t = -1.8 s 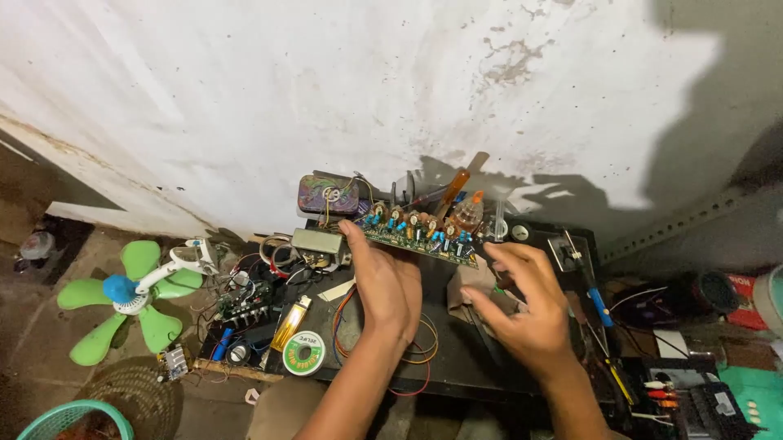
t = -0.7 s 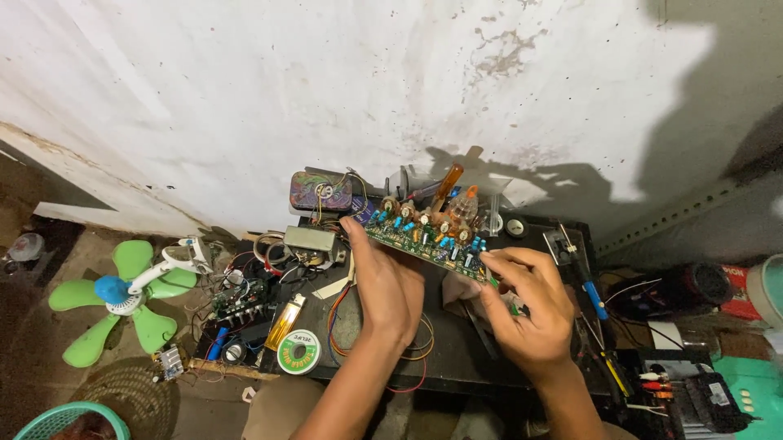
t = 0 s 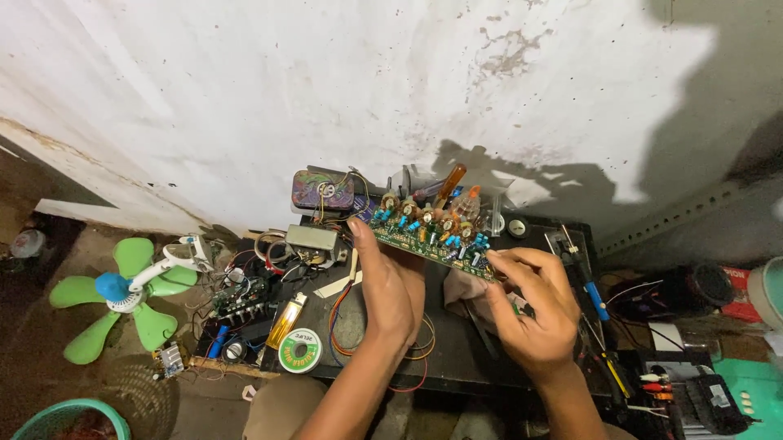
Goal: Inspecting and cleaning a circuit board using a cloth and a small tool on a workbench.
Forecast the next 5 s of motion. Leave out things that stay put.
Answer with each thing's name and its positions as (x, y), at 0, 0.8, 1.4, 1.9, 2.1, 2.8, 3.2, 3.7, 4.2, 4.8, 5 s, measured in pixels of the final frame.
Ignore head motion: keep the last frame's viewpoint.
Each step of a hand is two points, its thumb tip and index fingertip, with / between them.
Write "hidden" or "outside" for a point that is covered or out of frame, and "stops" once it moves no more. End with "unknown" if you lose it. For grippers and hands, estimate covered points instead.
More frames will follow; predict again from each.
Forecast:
green circuit board with knobs: (432, 238) (427, 240) (421, 249) (403, 258) (403, 259) (406, 259) (403, 256) (398, 257) (392, 258) stops
left hand: (352, 232)/(357, 225) (348, 225)/(355, 226) (350, 219)/(355, 222) (334, 228)/(337, 227) (334, 227)/(335, 228) (331, 226)/(335, 225) (327, 224)/(331, 228) (322, 234)/(322, 225) (325, 262)/(318, 248) (322, 268)/(340, 225) (323, 271)/(343, 223)
right hand: (492, 277)/(494, 255) (484, 281)/(482, 255) (468, 290)/(464, 282) (449, 304)/(442, 294) (447, 303)/(440, 292) (467, 295)/(453, 290) (449, 312)/(447, 305) (446, 317)/(443, 313) (447, 307)/(447, 303) stops

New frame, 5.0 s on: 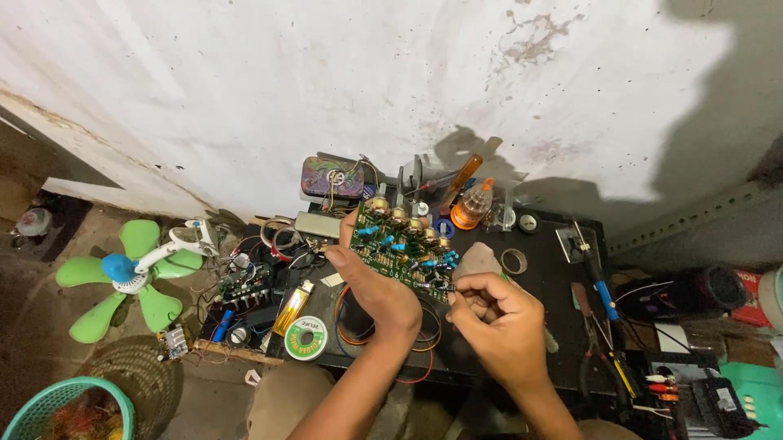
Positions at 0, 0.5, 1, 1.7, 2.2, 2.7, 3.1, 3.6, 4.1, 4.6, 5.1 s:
green circuit board with knobs: (403, 252) (401, 251) (404, 246) (391, 234) (383, 235) (400, 241) (422, 252) (429, 256) stops
beige cloth: (480, 262) (480, 262) (480, 262) (485, 274) (492, 291) stops
metal tweezers: hidden hidden hidden (488, 323) (488, 306) (508, 301) (475, 316) (466, 319) stops
left hand: (333, 259)/(353, 211) (333, 257)/(354, 214) (326, 215)/(324, 211) (310, 204)/(309, 196) (305, 204)/(313, 190) (328, 189)/(388, 175) (360, 188)/(359, 187) (376, 189)/(372, 186) stops
right hand: (453, 297)/(453, 292) (452, 294)/(453, 296) (465, 292)/(469, 294) (479, 311)/(488, 310) (478, 307)/(477, 305) (507, 307)/(492, 298) (479, 325)/(470, 318) (473, 329)/(469, 324) (467, 327)/(469, 330) (463, 326)/(462, 327) (464, 330)/(466, 322)

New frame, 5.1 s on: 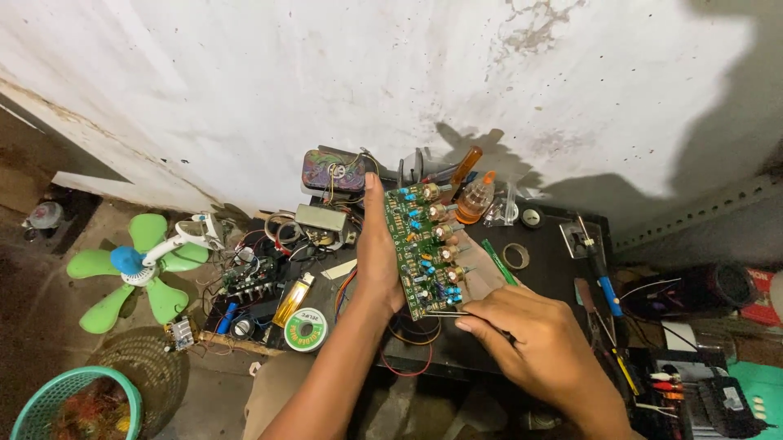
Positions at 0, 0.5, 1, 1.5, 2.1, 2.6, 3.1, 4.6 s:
green circuit board with knobs: (423, 251) (387, 235) (382, 235) (382, 236) (384, 236) (383, 238) (372, 232) (383, 218)
metal tweezers: (462, 315) (488, 291) (473, 281) (474, 283) (475, 284) (476, 284) (467, 293) (507, 284)
left hand: (369, 181)/(369, 179) (297, 213)/(311, 198) (291, 216)/(306, 190) (294, 212)/(345, 169) (292, 219)/(306, 198) (289, 225)/(299, 212) (279, 229)/(281, 221) (313, 229)/(316, 197)
right hand: (460, 324)/(461, 316) (486, 295)/(483, 281) (475, 290)/(478, 274) (477, 290)/(476, 279) (479, 290)/(474, 283) (478, 292)/(476, 281) (470, 307)/(468, 293) (502, 287)/(498, 275)

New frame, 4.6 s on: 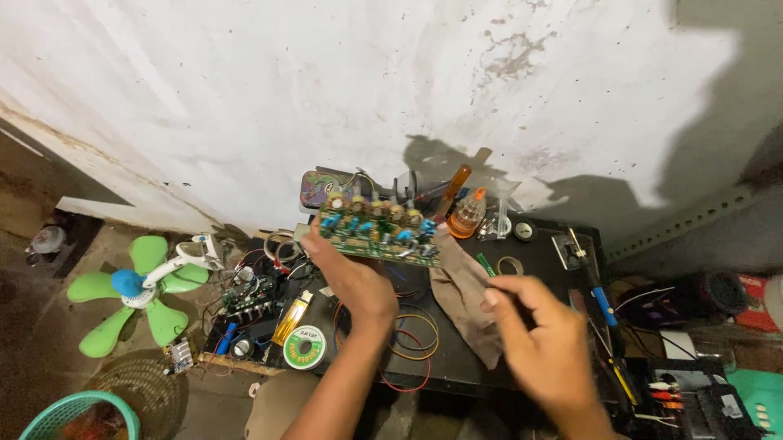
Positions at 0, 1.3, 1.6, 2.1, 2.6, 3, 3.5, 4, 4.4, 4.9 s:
green circuit board with knobs: (377, 233) (387, 215) (390, 216) (390, 217) (392, 219) (392, 219) (392, 219) (398, 225) (417, 222) (429, 231)
beige cloth: (464, 296) (464, 296) (464, 296) (463, 304) (468, 302) (466, 302) (462, 302) (493, 275) (486, 286) (492, 286)
metal tweezers: (498, 295) (485, 298) (482, 301) (486, 292) (490, 304) (495, 312) (487, 314) hidden hidden hidden
left hand: (309, 246)/(312, 216) (306, 208)/(318, 220) (304, 210)/(323, 216) (308, 208)/(324, 216) (315, 207)/(324, 212) (311, 209)/(321, 216) (314, 205)/(327, 209) (319, 209)/(333, 213) (350, 219)/(371, 193) (374, 235)/(383, 206)
right hand: (493, 298)/(489, 286) (486, 303)/(479, 292) (488, 306)/(477, 295) (490, 292)/(479, 284) (505, 308)/(497, 305) (501, 309)/(494, 313) (488, 309)/(484, 318) (521, 273)/(517, 273) (505, 286)/(500, 293) (511, 279)/(502, 278)

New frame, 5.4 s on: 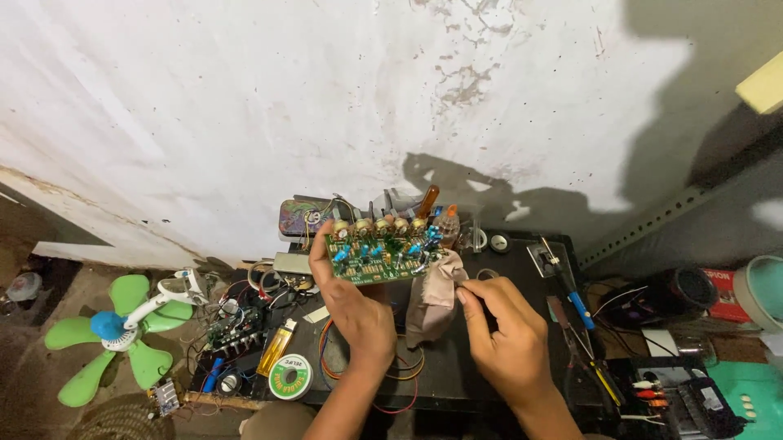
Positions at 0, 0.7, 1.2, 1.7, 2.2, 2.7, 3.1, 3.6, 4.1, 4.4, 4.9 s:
green circuit board with knobs: (380, 252) (400, 271) (400, 273) (404, 273) (371, 241) (366, 236) (381, 250) (406, 273) (411, 274) stops
beige cloth: (434, 299) (436, 313) (433, 312) (436, 315) (439, 300) (441, 306) (435, 307) (437, 313) stops
left hand: (328, 286)/(325, 230) (381, 344)/(355, 249) (377, 345)/(352, 250) (388, 347)/(357, 254) (302, 275)/(307, 214) (289, 260)/(294, 253) (327, 287)/(318, 222) (391, 325)/(360, 247) (393, 338)/(364, 248) stops
right hand: (466, 293)/(461, 289) (459, 298)/(457, 292) (453, 302)/(448, 301) (452, 298)/(447, 310) (471, 305)/(461, 304) (475, 302)/(469, 315) (472, 302)/(465, 298) (470, 301)/(465, 299) (471, 303)/(464, 300) (470, 304)/(463, 302) (469, 301)/(460, 296)

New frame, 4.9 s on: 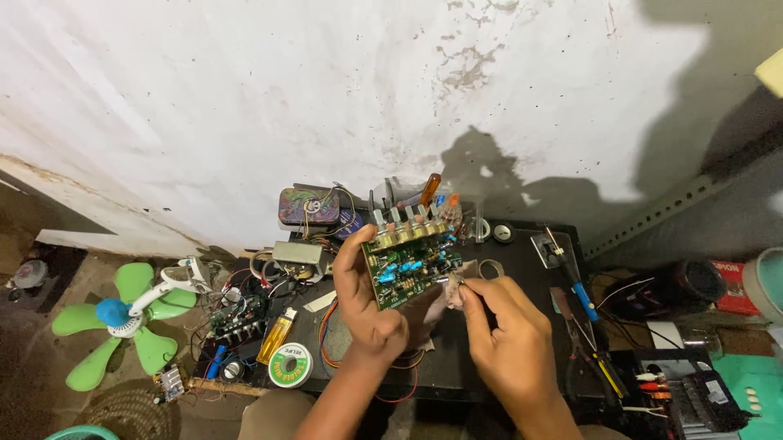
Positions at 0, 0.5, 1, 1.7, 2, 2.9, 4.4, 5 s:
green circuit board with knobs: (410, 263) (388, 240) (378, 233) (394, 250) (398, 252) (395, 243) (398, 297) (401, 301)
beige cloth: (437, 307) (445, 313) (449, 311) (437, 304) (433, 305) (449, 317) (458, 336) (458, 336)
metal tweezers: (460, 281) hidden hidden (476, 289) (470, 290) (505, 322) (483, 289) (494, 275)
left hand: (388, 328)/(364, 235) (307, 257)/(322, 202) (295, 254)/(295, 245) (337, 301)/(331, 218) (346, 301)/(340, 218) (300, 244)/(326, 239) (319, 231)/(403, 211) (325, 235)/(414, 219)
right hand: (468, 292)/(459, 287) (498, 318)/(485, 320) (502, 309)/(492, 309) (485, 297)/(475, 290) (479, 301)/(468, 291) (509, 331)/(499, 324) (490, 299)/(473, 279) (502, 291)/(492, 265)

